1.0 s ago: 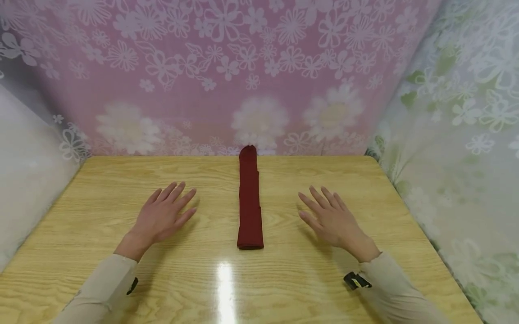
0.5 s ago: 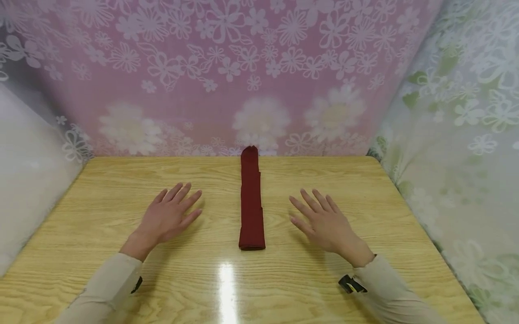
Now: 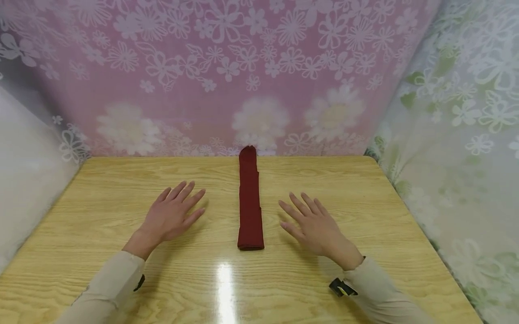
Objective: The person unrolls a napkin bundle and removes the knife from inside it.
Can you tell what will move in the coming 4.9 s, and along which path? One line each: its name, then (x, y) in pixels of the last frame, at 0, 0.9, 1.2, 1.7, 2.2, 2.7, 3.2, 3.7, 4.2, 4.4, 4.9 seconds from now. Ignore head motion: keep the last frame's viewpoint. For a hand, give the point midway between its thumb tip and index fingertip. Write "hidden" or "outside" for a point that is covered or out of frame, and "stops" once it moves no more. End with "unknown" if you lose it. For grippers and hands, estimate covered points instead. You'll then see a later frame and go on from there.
right hand: (287, 213) (275, 219) (272, 219) (265, 223) (262, 226) (260, 228) (257, 230) stops

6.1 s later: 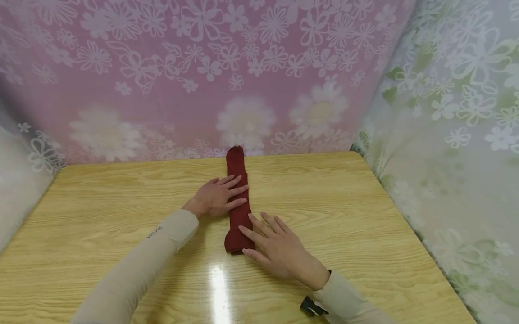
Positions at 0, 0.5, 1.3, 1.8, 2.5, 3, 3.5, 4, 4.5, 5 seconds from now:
right hand: (248, 239) (240, 237) (235, 240) (237, 242) (238, 243) (240, 243) (241, 243) (248, 238) (267, 237) (281, 238)

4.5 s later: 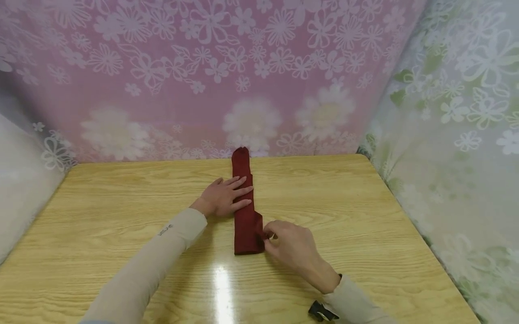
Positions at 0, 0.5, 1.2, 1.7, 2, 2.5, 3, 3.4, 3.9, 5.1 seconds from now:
right hand: (272, 238) (285, 239) (291, 242) (294, 242) (295, 239) (291, 234) (288, 235) (286, 236) stops

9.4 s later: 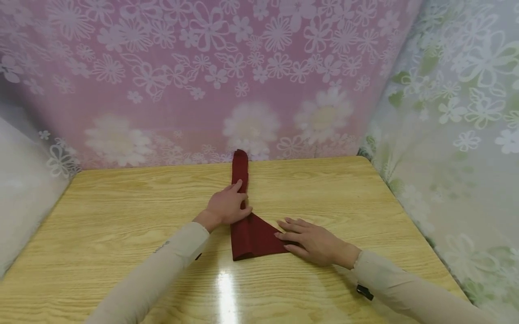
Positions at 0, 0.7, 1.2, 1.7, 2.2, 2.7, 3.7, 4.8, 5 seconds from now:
dark red cloth napkin: (244, 219) (240, 220) (234, 221) (232, 221) stops
left hand: (253, 206) (246, 202) (237, 202) (235, 204) (234, 208) (234, 208) unknown

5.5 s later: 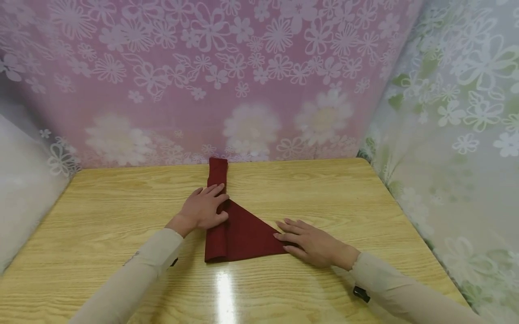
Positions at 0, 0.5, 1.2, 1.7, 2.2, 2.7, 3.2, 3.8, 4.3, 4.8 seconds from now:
dark red cloth napkin: (228, 222) (225, 223) (223, 223) (217, 223) stops
left hand: (233, 203) (225, 203) (222, 205) (210, 209) (214, 215) (212, 215) (215, 213) (216, 209) (214, 210) (211, 210)

